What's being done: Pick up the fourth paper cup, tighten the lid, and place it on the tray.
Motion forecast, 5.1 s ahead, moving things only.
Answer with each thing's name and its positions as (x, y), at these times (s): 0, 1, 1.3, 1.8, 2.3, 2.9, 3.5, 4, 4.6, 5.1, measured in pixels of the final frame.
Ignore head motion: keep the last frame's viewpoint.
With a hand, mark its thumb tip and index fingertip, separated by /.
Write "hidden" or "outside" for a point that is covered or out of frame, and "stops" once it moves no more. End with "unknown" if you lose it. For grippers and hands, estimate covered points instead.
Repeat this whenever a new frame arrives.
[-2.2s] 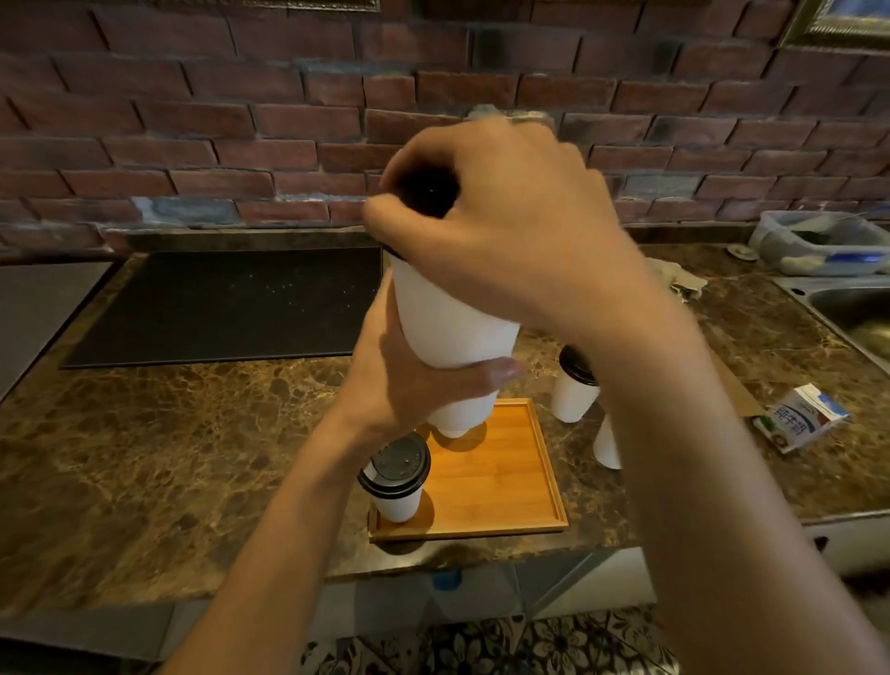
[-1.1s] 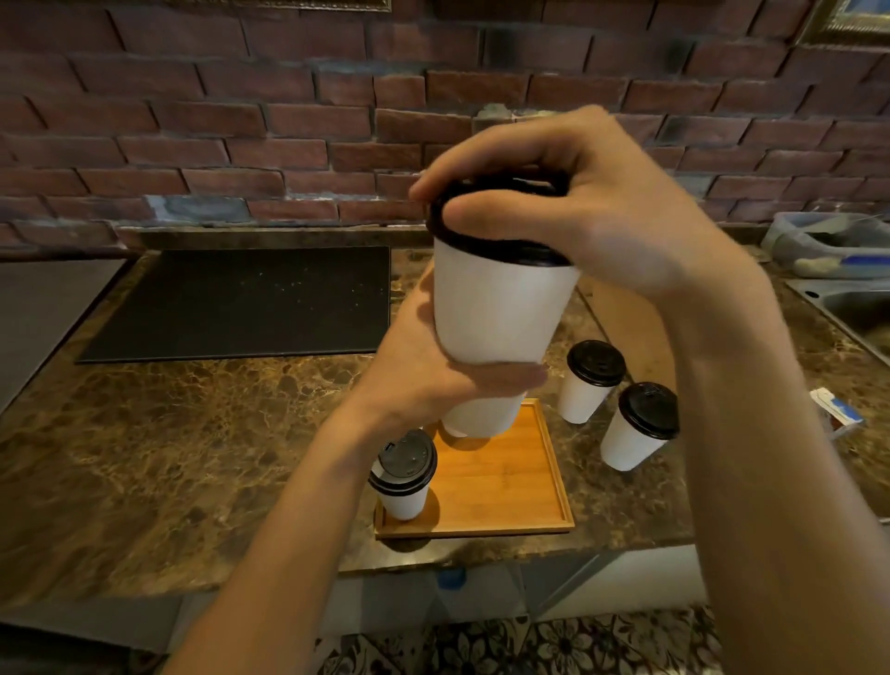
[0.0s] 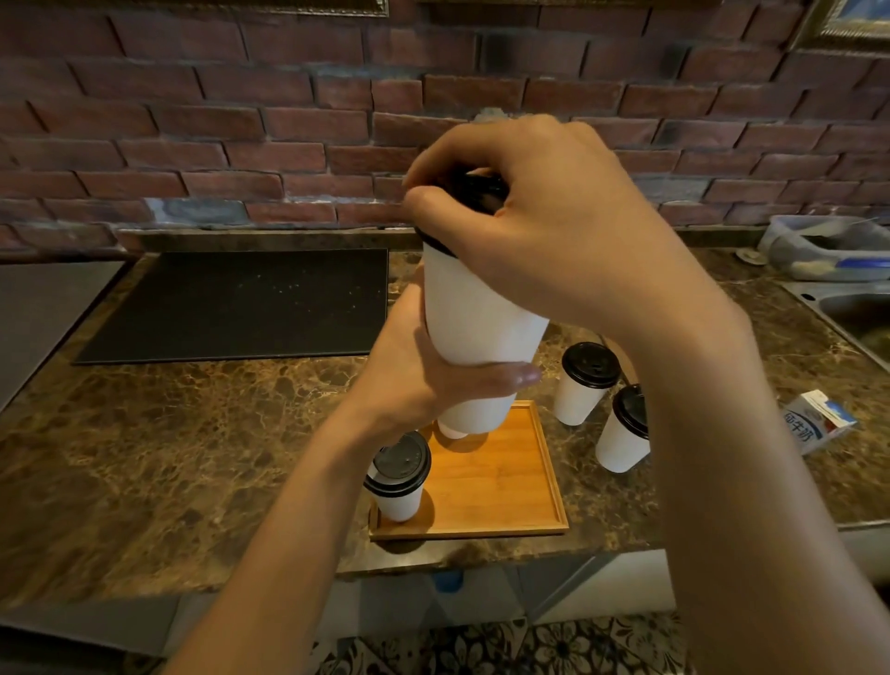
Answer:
white paper cup with black lid: (483, 302) (467, 288) (471, 294) (472, 283) (489, 264) (489, 260) (498, 264) (493, 274) (486, 262) (504, 263)
left hand: (527, 375)/(493, 269) (499, 356)/(467, 254) (500, 371)/(470, 261) (492, 408)/(515, 322) (510, 372)/(497, 292) (522, 351)/(485, 269) (499, 361)/(506, 283) (506, 363)/(505, 284) (524, 342)/(481, 256) (515, 363)/(509, 281)
right hand: (393, 177)/(401, 155) (449, 320)/(470, 245) (446, 328)/(468, 247) (447, 324)/(469, 236) (458, 283)/(495, 202) (441, 262)/(511, 193) (481, 284)/(487, 215) (478, 287)/(484, 223) (435, 281)/(506, 198) (471, 291)/(508, 197)

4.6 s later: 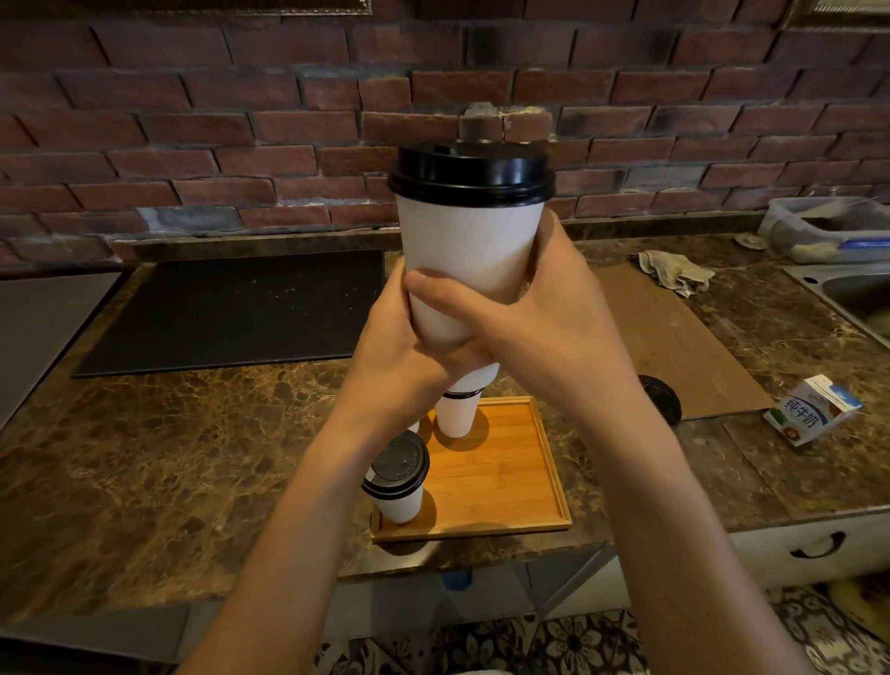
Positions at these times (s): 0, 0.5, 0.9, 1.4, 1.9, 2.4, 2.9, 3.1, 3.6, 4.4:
white paper cup with black lid: (467, 260) (484, 261) (480, 282) (481, 273) (491, 268) (498, 262) (492, 287) (489, 282) (490, 269) (499, 273)
left hand: (509, 340)/(465, 253) (499, 362)/(491, 278) (489, 387)/(505, 298) (505, 366)/(489, 269) (534, 352)/(483, 256) (537, 362)/(498, 248) (511, 385)/(511, 287) (513, 371)/(505, 274) (537, 356)/(490, 245) (520, 364)/(508, 263)
right hand: (412, 281)/(486, 193) (448, 291)/(487, 192) (465, 336)/(471, 233) (451, 298)/(474, 210) (437, 278)/(510, 191) (467, 280)/(495, 192) (482, 322)/(476, 230) (470, 312)/(477, 222) (453, 276)/(495, 200) (483, 295)/(490, 218)

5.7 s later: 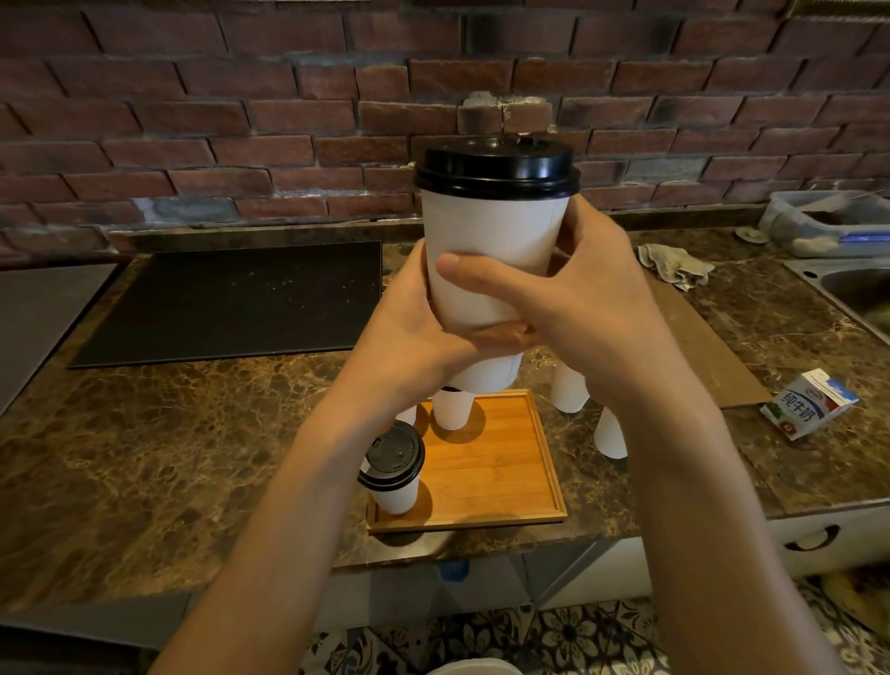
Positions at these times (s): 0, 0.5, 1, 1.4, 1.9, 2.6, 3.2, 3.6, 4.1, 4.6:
white paper cup with black lid: (489, 259) (509, 251) (504, 252) (493, 238) (493, 232) (495, 253) (493, 238) (495, 238) (501, 252) (493, 251)
left hand: (529, 343)/(485, 233) (514, 352)/(508, 244) (523, 354)/(508, 249) (529, 329)/(487, 223) (527, 330)/(485, 214) (511, 349)/(513, 258) (528, 322)/(489, 230) (522, 323)/(484, 228) (509, 337)/(508, 253) (517, 337)/(502, 250)
right hand: (445, 261)/(501, 193) (495, 262)/(502, 188) (479, 272)/(497, 190) (459, 255)/(511, 176) (461, 257)/(508, 174) (484, 291)/(493, 201) (454, 250)/(507, 176) (454, 249)/(507, 181) (489, 277)/(497, 205) (468, 268)/(491, 192)

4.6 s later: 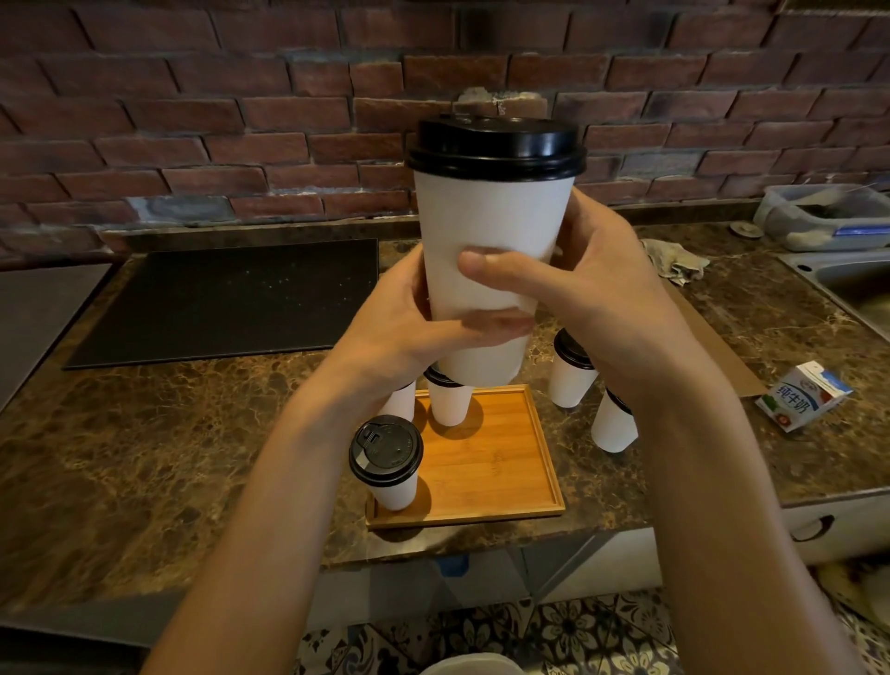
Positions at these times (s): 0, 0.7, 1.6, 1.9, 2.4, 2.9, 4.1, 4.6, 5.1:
left hand: (513, 330)/(498, 244) (506, 310)/(473, 230) (511, 352)/(506, 257) (508, 344)/(498, 251) (527, 335)/(488, 240) (525, 328)/(488, 234) (528, 330)/(497, 238) (523, 307)/(480, 234) (518, 320)/(491, 232)
right hand: (464, 261)/(486, 186) (444, 242)/(511, 163) (495, 275)/(500, 189) (482, 274)/(498, 185) (457, 267)/(507, 190) (462, 252)/(510, 181) (467, 259)/(488, 184) (437, 265)/(515, 178) (467, 258)/(507, 178)

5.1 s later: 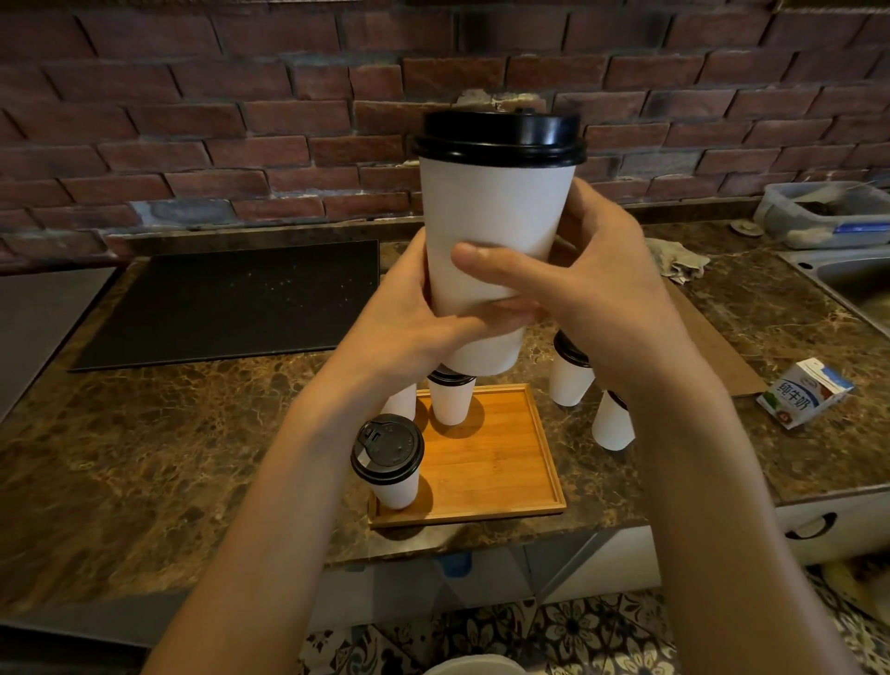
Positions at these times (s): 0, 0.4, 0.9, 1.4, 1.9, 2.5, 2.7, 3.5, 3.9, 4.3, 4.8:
white paper cup with black lid: (489, 237) (492, 256) (484, 244) (474, 248) (475, 245) (476, 252) (475, 250) (468, 242) (471, 225) stops
left hand: (514, 316)/(487, 230) (519, 350)/(508, 256) (515, 331)/(491, 240) (512, 326)/(478, 242) (502, 331)/(481, 242) (506, 350)/(495, 254) (512, 338)/(491, 244) (498, 312)/(469, 229) (498, 316)/(474, 232) (509, 336)/(489, 242) (511, 305)/(473, 223)
right hand: (463, 254)/(502, 177) (483, 282)/(491, 195) (469, 267)/(490, 177) (423, 261)/(499, 178) (436, 270)/(482, 184) (454, 285)/(478, 198) (448, 275)/(479, 190) (427, 260)/(495, 181) (443, 254)/(493, 169) (462, 267)/(480, 183) (455, 246)/(495, 164)

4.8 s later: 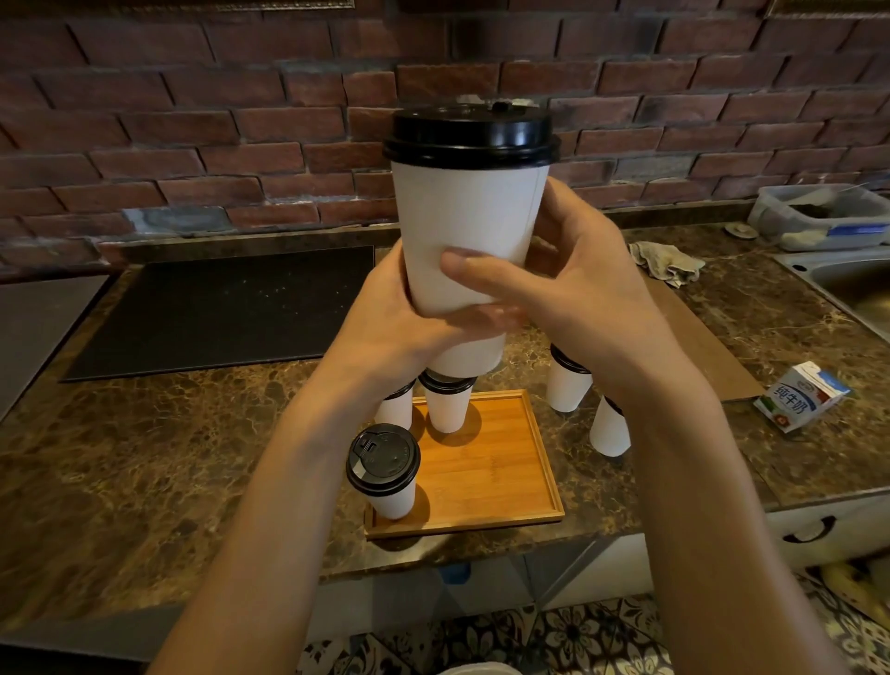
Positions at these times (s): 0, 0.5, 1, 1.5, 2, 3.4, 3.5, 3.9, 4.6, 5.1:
white paper cup with black lid: (466, 237) (467, 239) (474, 237) (472, 253) (465, 245) (474, 268) (473, 268) (467, 267) (464, 266) (479, 269)
left hand: (505, 319)/(466, 235) (498, 312)/(463, 233) (506, 329)/(480, 239) (506, 348)/(490, 256) (513, 331)/(468, 236) (500, 367)/(488, 264) (500, 365)/(489, 268) (509, 359)/(482, 261) (507, 340)/(468, 247) (497, 363)/(455, 252)
right hand: (448, 260)/(488, 175) (429, 257)/(501, 173) (459, 273)/(490, 184) (467, 289)/(479, 204) (434, 275)/(480, 184) (466, 306)/(478, 217) (469, 305)/(477, 218) (453, 298)/(476, 210) (429, 286)/(479, 207) (450, 306)/(502, 206)

